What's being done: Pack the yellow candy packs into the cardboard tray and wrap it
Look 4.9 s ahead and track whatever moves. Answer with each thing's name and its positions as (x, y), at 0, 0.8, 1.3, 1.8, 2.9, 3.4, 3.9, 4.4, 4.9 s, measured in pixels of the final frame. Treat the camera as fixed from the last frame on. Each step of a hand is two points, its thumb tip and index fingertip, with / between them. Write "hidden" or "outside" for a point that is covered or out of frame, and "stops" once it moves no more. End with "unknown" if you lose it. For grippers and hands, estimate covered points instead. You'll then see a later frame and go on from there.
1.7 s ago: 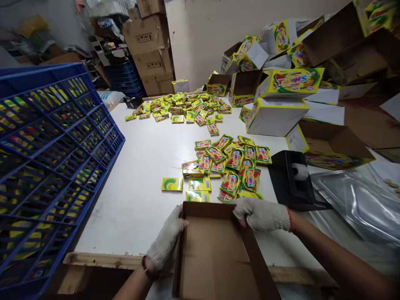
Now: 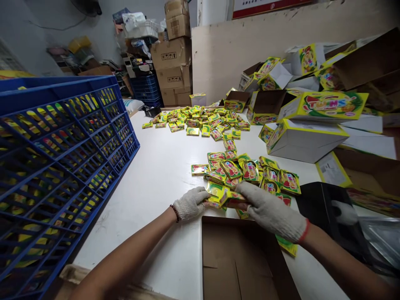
stack of yellow candy packs: (224, 197) (234, 171) (218, 173) (236, 196) (213, 193) outside outside (238, 299) (233, 297)
yellow candy pack: (279, 205) (279, 205) (279, 205) (279, 205) (279, 205) (279, 205) (279, 205) (272, 201) (259, 192)
left hand: (207, 202)/(210, 200) (214, 169)/(216, 172) (203, 175)/(209, 159) (212, 192)/(216, 184) (204, 181)/(198, 173) (209, 258)/(207, 228) outside outside outside

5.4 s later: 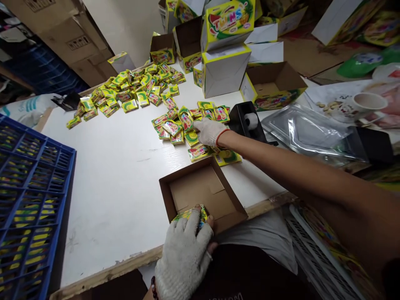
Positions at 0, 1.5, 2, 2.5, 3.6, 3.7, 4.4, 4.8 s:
yellow candy pack: (205, 133) (207, 198) (215, 205) (224, 208) (216, 214) (213, 211) (219, 213) (219, 202)
left hand: (204, 239)/(211, 218) (201, 233)/(211, 218) (206, 230)/(208, 223) (206, 230)/(208, 224) (204, 228)/(208, 223) (205, 228)/(208, 224) (213, 238)/(208, 231) (170, 136)/(168, 137)
right hand: (200, 138)/(195, 129) (208, 202)/(204, 187) (216, 200)/(212, 204) (214, 204)/(215, 202) (225, 215)/(206, 203) (226, 212)/(207, 201) (221, 217)/(212, 213) (202, 149)/(201, 148)

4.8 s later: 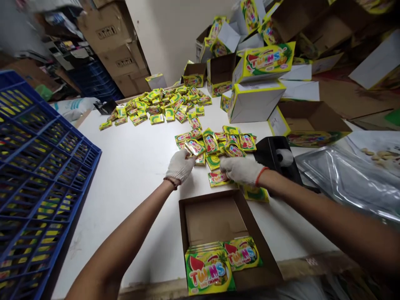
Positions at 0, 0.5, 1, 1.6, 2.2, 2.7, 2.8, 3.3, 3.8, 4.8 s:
stack of yellow candy packs: (219, 178) (219, 179) (213, 174) (211, 179) (204, 183) (207, 175) (210, 160) (184, 178) (192, 177) (204, 231)
left hand: (195, 156)/(192, 157) (204, 149)/(193, 144) (207, 168)/(202, 169) (204, 168)/(204, 166) (190, 167)/(192, 169) (197, 149)/(194, 146) (190, 144)/(189, 145) (169, 164)/(172, 159) (176, 168)/(177, 160) (218, 272)/(210, 265)
right hand: (227, 176)/(225, 175) (227, 177)/(222, 175) (218, 171)/(212, 170) (219, 179)/(208, 173) (210, 187)/(202, 178) (204, 180)/(202, 171) (204, 162)/(199, 162) (189, 184)/(180, 170) (192, 189)/(182, 162) (203, 238)/(204, 233)

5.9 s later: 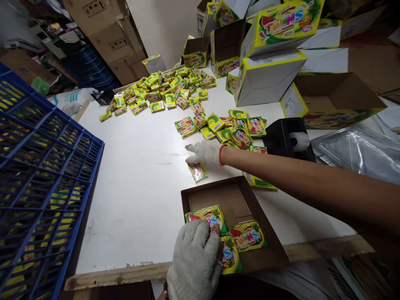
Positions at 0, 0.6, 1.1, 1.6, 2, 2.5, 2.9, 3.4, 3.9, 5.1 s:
yellow candy pack: (198, 170) (238, 212) (230, 218) (233, 217) (237, 209) stops
stack of yellow candy packs: hidden hidden hidden (226, 150) (218, 152) (211, 158) (199, 154) (198, 135) (207, 154) (207, 153)
left hand: (211, 247)/(219, 233) (213, 241)/(220, 228) (213, 242)/(219, 230) (214, 234)/(218, 226) (188, 141)/(189, 134) (189, 146)/(186, 136) (184, 131)/(188, 134) (191, 131)/(189, 137) (201, 113)/(199, 115) (206, 137)/(202, 142)
right hand: (199, 161)/(191, 161) (246, 207)/(240, 204) (252, 222)/(228, 207) (237, 214)/(227, 211) (227, 156)/(210, 152) (219, 164)/(212, 152) (206, 155)/(198, 148) (196, 132)/(192, 128) (216, 159)/(210, 151) (215, 163)/(203, 137)

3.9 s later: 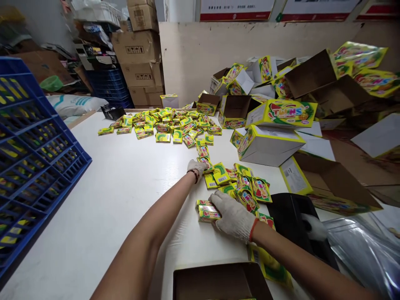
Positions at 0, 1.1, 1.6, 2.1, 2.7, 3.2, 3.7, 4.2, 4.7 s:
stack of yellow candy packs: (208, 211) (208, 209) (206, 208) outside outside (204, 289) (202, 290) (194, 287) (193, 288)
yellow candy pack: (270, 265) (270, 265) (270, 265) (270, 265) (270, 265) (270, 265) (270, 265) (270, 265) (259, 262)
left hand: (207, 159)/(203, 159) (209, 188)/(203, 191) (202, 186)/(200, 181) outside outside outside outside outside/(213, 299) outside
right hand: (218, 220)/(211, 206) (215, 224)/(207, 187) (204, 225)/(199, 191) outside/(217, 276) outside/(194, 299) (199, 290)/(206, 268) (212, 270)/(204, 272) unknown

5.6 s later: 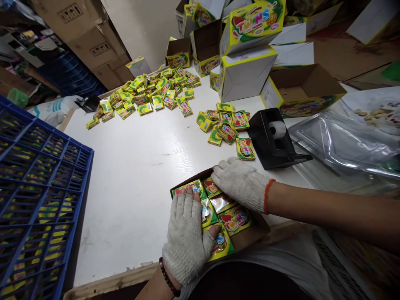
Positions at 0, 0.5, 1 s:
yellow candy pack: (211, 186) (209, 185) (222, 179)
left hand: (214, 222)/(199, 194) (214, 223)/(199, 194) (231, 199)/(225, 191)
right hand: (219, 182)/(218, 181) (218, 190)/(217, 188) (243, 199)/(234, 179)

